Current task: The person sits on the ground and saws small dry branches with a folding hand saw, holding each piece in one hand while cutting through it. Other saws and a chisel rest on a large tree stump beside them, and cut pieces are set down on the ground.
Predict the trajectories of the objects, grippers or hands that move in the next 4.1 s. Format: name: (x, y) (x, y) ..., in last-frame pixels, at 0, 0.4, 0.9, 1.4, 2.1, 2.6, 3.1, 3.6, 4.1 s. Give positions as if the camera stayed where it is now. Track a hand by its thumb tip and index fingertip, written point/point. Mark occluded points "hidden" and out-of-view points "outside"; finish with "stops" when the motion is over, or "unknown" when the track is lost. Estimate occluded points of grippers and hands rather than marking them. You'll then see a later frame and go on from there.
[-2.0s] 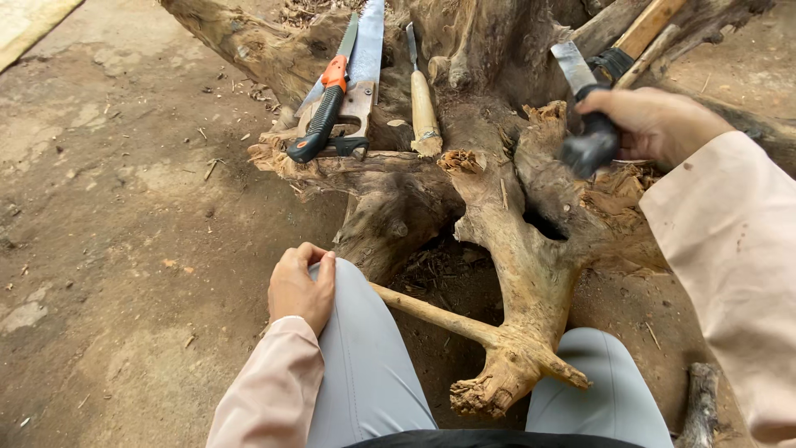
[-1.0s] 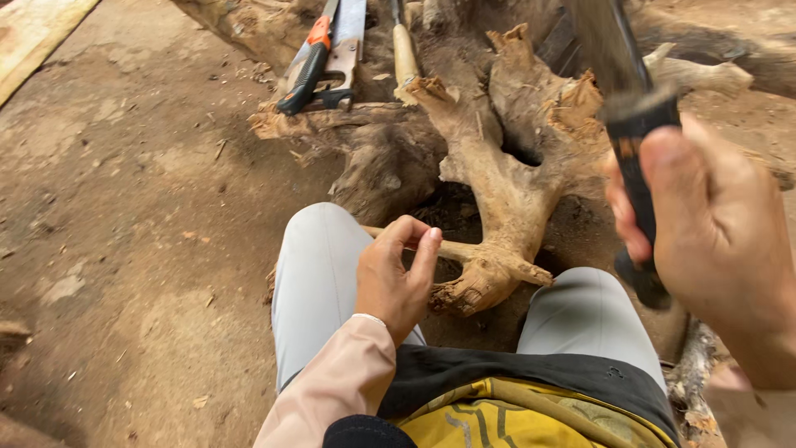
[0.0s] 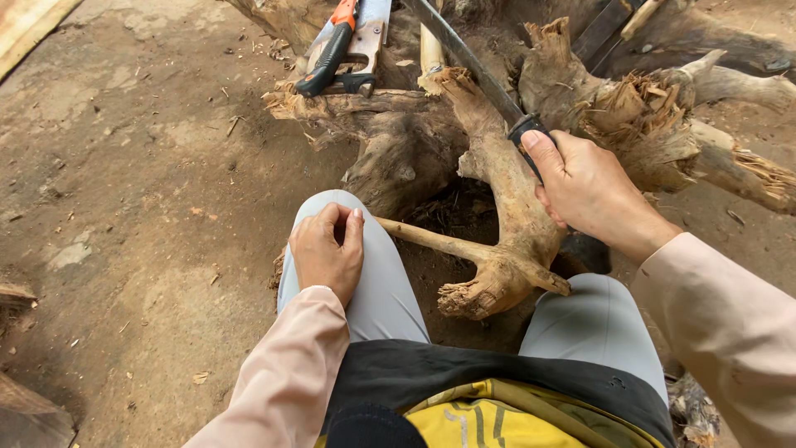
machete with black handle: (515, 116) (611, 6) outside (532, 37) (542, 51) (529, 118) (495, 109) outside (522, 103)
right hand: (527, 139)/(538, 180) outside/(589, 67) outside/(571, 48) (566, 73)/(548, 129) (568, 79)/(553, 132) (549, 134)/(545, 179) (504, 129)/(509, 166) (545, 42)/(529, 84) (544, 100)/(523, 152)

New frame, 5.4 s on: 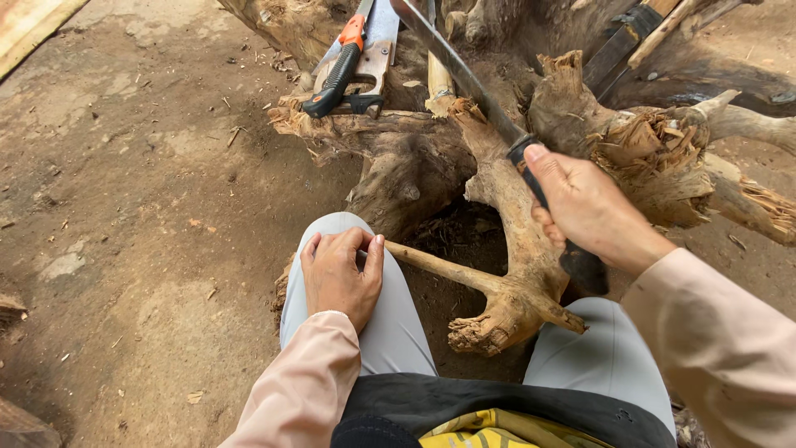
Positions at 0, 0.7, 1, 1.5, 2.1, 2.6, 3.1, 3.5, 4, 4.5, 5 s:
machete with black handle: (512, 134) (526, 84) (515, 140) (512, 135) (517, 139) (514, 137) (513, 138) (570, 26) (553, 50) (575, 127) (584, 177)
left hand: (381, 239)/(373, 249) (513, 285)/(500, 288) (540, 323)/(522, 319) (528, 326)/(524, 316) (523, 326)/(527, 302) stops
right hand: (535, 149)/(534, 198) (565, 107)/(549, 164) (524, 157)/(519, 182) (516, 145)/(513, 182) (529, 147)/(526, 192) (526, 142)/(519, 191) (513, 144)/(514, 185) (580, 80)/(555, 122) (573, 88)/(552, 143) (601, 159)/(587, 206) (600, 209)/(589, 229)

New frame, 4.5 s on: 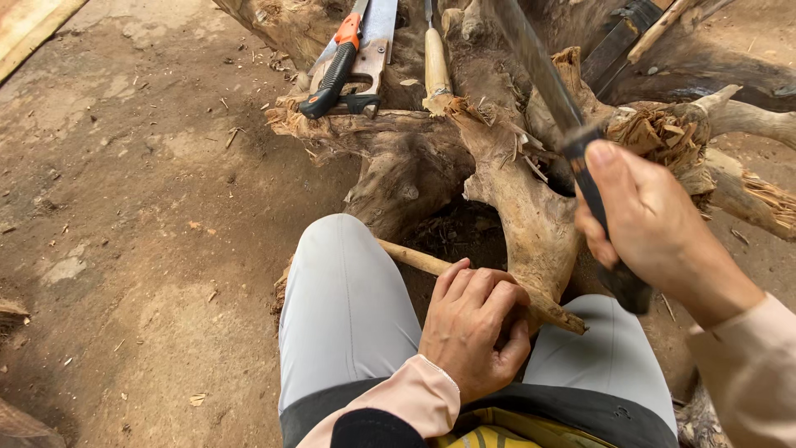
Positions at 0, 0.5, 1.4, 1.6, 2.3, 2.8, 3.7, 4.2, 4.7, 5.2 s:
machete with black handle: (572, 124) (583, 175) (601, 149) (580, 184) (586, 132) (579, 171) (598, 173) (572, 210) (594, 202) (636, 186)
right hand: (599, 157)/(586, 204) (599, 207)/(588, 227) (623, 198)/(612, 237) (619, 206)/(602, 255) (611, 173)/(594, 222) (608, 198)/(612, 231) (638, 199)/(601, 248) (628, 224)/(596, 271) (642, 220)/(615, 268) (676, 222)/(645, 276)

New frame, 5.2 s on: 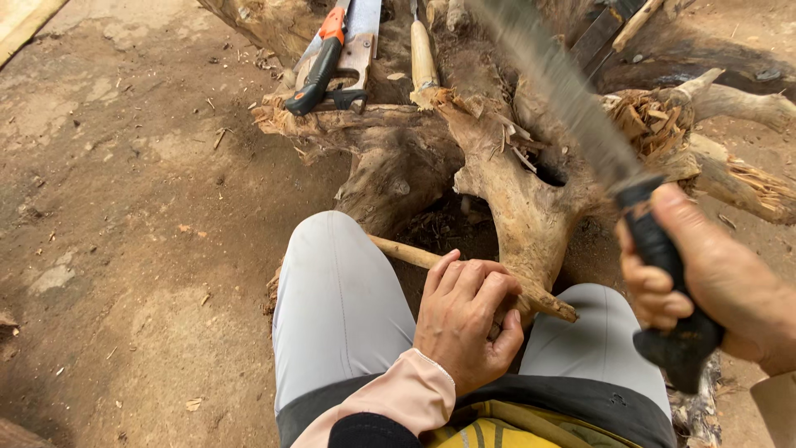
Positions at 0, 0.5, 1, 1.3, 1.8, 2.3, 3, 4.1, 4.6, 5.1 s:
machete with black handle: (622, 172) (705, 189) (637, 22) outside (586, 17) (578, 23) (586, 55) stops
orange and black folding saw: (333, 25) (333, 25) (333, 25) (333, 25) (333, 25) (333, 25) (317, 13) hidden (589, 198) (687, 163)
left hand: (512, 313)/(513, 289) (511, 317)/(513, 293) (513, 314)/(513, 288) (513, 312)/(513, 287) (512, 314)/(514, 288) (513, 312)/(514, 289) (531, 293)/(527, 286) (523, 358)/(537, 312) (504, 336)/(516, 296) (524, 250)/(518, 202)
right hand: (662, 205)/(633, 261) (737, 249)/(686, 278) (609, 111)/(615, 111) (593, 23)/(589, 36) (572, 58)/(597, 66) (564, 27)/(593, 16) (291, 64)/(300, 47) unknown

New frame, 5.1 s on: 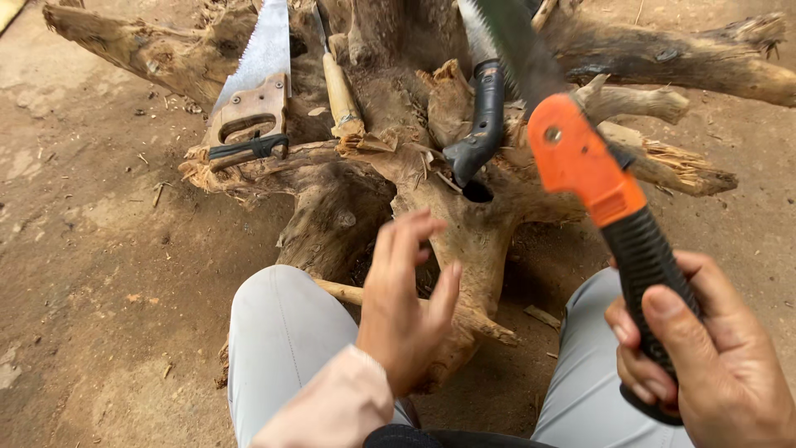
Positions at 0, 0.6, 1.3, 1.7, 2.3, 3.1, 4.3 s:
machete with black handle: (485, 56) (493, 47) (487, 27) stops
orange and black folding saw: (585, 162) (703, 157) (559, 215) (505, 240) (515, 225) (433, 160) (459, 193)
left hand: (456, 270)/(441, 224) (473, 171)/(459, 138) (467, 221)/(458, 190) (451, 296)/(445, 292) (443, 293)/(439, 292) (445, 290)/(440, 287) (446, 298)/(442, 291)
right hand: (662, 302)/(635, 277) (755, 304)/(718, 291) (665, 328)/(636, 294) (600, 311)/(575, 309) (594, 276)/(580, 294) (502, 218)/(506, 245) (523, 260)/(532, 280)

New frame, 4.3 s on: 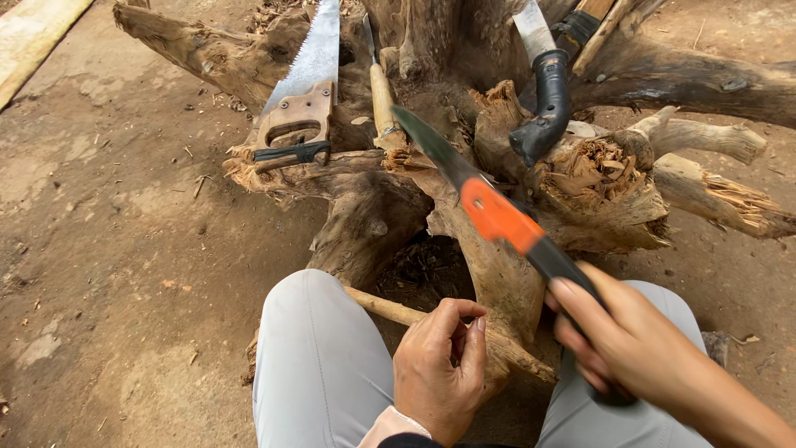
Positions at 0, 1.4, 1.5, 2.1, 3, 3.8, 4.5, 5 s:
orange and black folding saw: (500, 217) (504, 218) (474, 184) (502, 197) (485, 181) (583, 234) (490, 182) (491, 186)
right hand: (562, 292)/(570, 313) (561, 294)/(565, 315) (529, 255)/(532, 278) (588, 263)/(589, 287) (565, 248)/(574, 279) (678, 288)/(684, 319) (568, 236)/(576, 268) (570, 247)/(576, 276)

